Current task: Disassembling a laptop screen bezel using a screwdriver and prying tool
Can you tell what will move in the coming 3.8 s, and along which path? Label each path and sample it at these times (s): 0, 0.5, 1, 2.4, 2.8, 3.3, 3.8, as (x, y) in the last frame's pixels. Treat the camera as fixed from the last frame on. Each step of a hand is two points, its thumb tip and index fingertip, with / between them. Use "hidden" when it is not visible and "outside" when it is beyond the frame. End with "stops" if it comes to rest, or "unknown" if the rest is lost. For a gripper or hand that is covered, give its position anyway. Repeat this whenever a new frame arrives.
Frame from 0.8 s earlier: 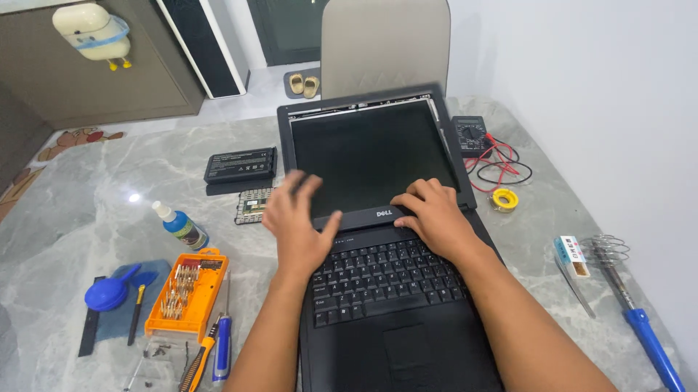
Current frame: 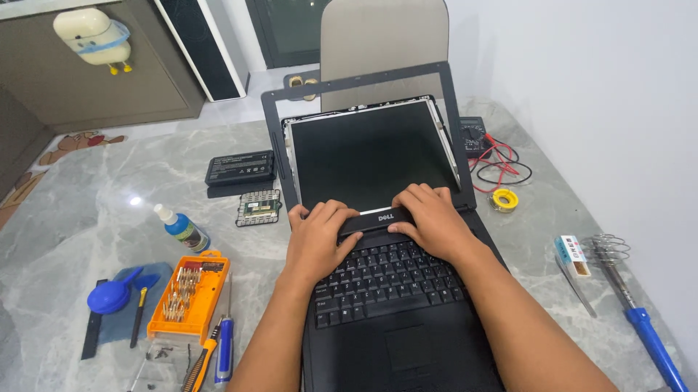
black Dell screen bezel: (371, 150) (373, 155) (372, 161) (358, 129) (352, 88) (326, 102) (151, 107)
left hand: (357, 235)/(356, 216) (357, 231)/(354, 212) (357, 231)/(353, 213) (353, 225)/(348, 209) (330, 204)/(296, 188) (277, 210)/(201, 212) (108, 264)/outside
right hand: (392, 229)/(394, 209) (393, 222)/(395, 204) (459, 194)/(468, 188) (466, 173)/(473, 159) (464, 170)/(460, 168) (432, 188)/(435, 185) (415, 203)/(415, 191)

